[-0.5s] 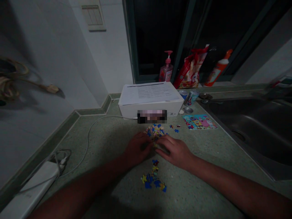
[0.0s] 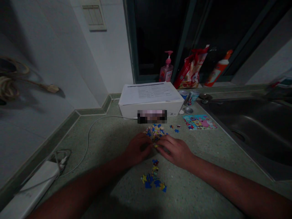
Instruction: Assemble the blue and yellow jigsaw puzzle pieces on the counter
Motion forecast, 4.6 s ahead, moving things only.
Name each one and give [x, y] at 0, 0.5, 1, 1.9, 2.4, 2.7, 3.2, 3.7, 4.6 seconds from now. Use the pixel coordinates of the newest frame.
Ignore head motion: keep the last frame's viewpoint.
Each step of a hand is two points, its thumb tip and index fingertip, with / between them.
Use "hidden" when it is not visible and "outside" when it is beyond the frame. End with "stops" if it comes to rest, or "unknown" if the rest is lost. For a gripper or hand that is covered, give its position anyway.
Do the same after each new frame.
yellow and blue puzzle piece: [156, 146] [156, 147] [156, 146] [158, 142] [155, 149] [155, 153] [155, 159] [155, 161] [155, 163]
left hand: [151, 145]/[152, 147] [152, 146]/[152, 149] [151, 146]/[152, 149] [149, 145]/[153, 144] [141, 136]/[144, 134] [143, 137]/[145, 133] [143, 135]/[143, 135] [143, 134]/[142, 135] [149, 143]/[150, 146]
right hand: [159, 147]/[155, 145] [159, 148]/[154, 146] [159, 148]/[155, 145] [161, 144]/[158, 141] [159, 151]/[155, 149] [158, 154]/[155, 154] [157, 161]/[154, 160] [158, 161]/[155, 162] [159, 146]/[153, 141]

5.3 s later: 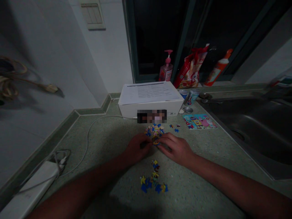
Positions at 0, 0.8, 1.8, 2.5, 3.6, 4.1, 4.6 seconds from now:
multicolored puzzle piece: [156, 142] [158, 139] [160, 137] [174, 124] hidden [176, 127] [176, 127]
left hand: [149, 144]/[151, 146] [143, 136]/[144, 135] [143, 136]/[143, 135] [143, 136]/[143, 136] [143, 137]/[144, 134] [145, 137]/[146, 135] [142, 134]/[142, 135]
right hand: [160, 145]/[156, 142] [162, 142]/[159, 140] [164, 140]/[160, 137] [177, 125]/[176, 124] [174, 131]/[173, 132] [164, 139]/[164, 141] [164, 140]/[163, 142]

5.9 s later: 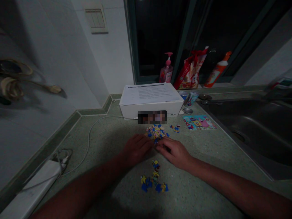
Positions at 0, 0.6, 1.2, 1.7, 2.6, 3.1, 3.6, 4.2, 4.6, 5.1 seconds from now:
blue puzzle piece: [156, 142] [157, 144] [157, 144] [158, 151] [155, 158] [155, 160] stops
blue and white puzzle piece: hidden hidden hidden hidden hidden hidden [148, 137] [155, 146] [156, 147] [159, 139]
left hand: [150, 146]/[158, 148] [151, 151]/[156, 149] [152, 153]/[157, 150] [148, 140]/[150, 140] [146, 137]/[144, 134] [145, 136]/[144, 136] [146, 136]/[146, 137] [152, 145]/[154, 147] [152, 145]/[153, 147] [147, 139]/[149, 139]
right hand: [158, 147]/[158, 150] [159, 148]/[157, 149] [159, 148]/[154, 144] [162, 153]/[156, 150] [159, 159]/[154, 158] [159, 161]/[153, 160] [159, 151]/[156, 150] [159, 148]/[156, 146] [160, 148]/[154, 147] [163, 140]/[160, 138]

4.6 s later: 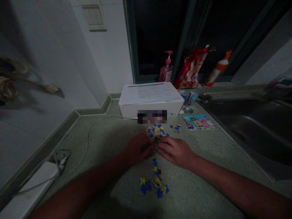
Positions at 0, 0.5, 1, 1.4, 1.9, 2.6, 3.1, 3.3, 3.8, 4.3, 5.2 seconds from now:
blue and white puzzle piece: [156, 148] [159, 139] [161, 138] [162, 138] [162, 138] [175, 123] stops
left hand: [152, 146]/[153, 148] [147, 139]/[149, 139] [145, 138]/[146, 136] [146, 139]/[146, 134] [146, 138]/[147, 135] [145, 139]/[146, 137] [145, 138]/[146, 137] [145, 138]/[146, 137] [145, 139]/[146, 137] [148, 143]/[149, 137] [146, 137]/[146, 139]
right hand: [159, 149]/[154, 147] [163, 141]/[160, 139] [164, 139]/[162, 137] [164, 139]/[162, 137] [165, 139]/[162, 136] [179, 122]/[177, 121] [177, 124]/[176, 123] [177, 124]/[175, 123] [169, 131]/[165, 130] [163, 140]/[158, 138] [162, 141]/[158, 140]

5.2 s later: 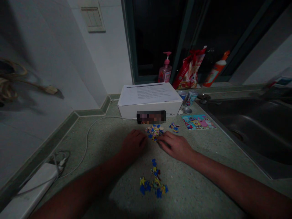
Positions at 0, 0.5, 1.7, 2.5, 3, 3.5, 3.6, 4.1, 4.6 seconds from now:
orange-yellow puzzle piece: hidden [154, 146] [154, 146] [154, 143] [154, 143] [154, 151] [154, 151] [154, 152] [153, 157]
left hand: [145, 138]/[146, 140] [152, 147]/[153, 148] [151, 148]/[154, 149] [151, 146]/[152, 144] [150, 145]/[152, 143] [146, 137]/[148, 136] [145, 136]/[147, 135] [141, 134]/[144, 131] [141, 135]/[144, 134]
right hand: [161, 142]/[157, 140] [157, 148]/[155, 147] [157, 147]/[156, 148] [157, 146]/[155, 146] [156, 145]/[154, 141] [157, 152]/[154, 150] [158, 152]/[154, 151] [157, 154]/[154, 152] [155, 157]/[153, 157]

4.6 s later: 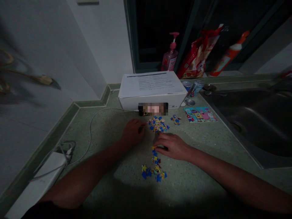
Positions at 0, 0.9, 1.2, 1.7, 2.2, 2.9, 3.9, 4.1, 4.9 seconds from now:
pink, white and blue puzzle piece: hidden hidden hidden hidden [153, 124] [157, 127] [159, 129] [159, 130] [183, 121]
left hand: [143, 127]/[145, 126] [144, 129]/[147, 127] [148, 124]/[150, 123] [151, 124]/[151, 121] [153, 126]/[152, 122] [156, 130]/[157, 126] [158, 132]/[159, 128] [157, 132]/[159, 128] [151, 124]/[153, 122]
right hand: [156, 148]/[154, 148] [156, 147]/[154, 146] [156, 146]/[154, 146] [156, 145]/[154, 146] [161, 134]/[158, 134] [163, 130]/[157, 125] [162, 131]/[158, 127] [162, 131]/[159, 128] [186, 121]/[184, 121]

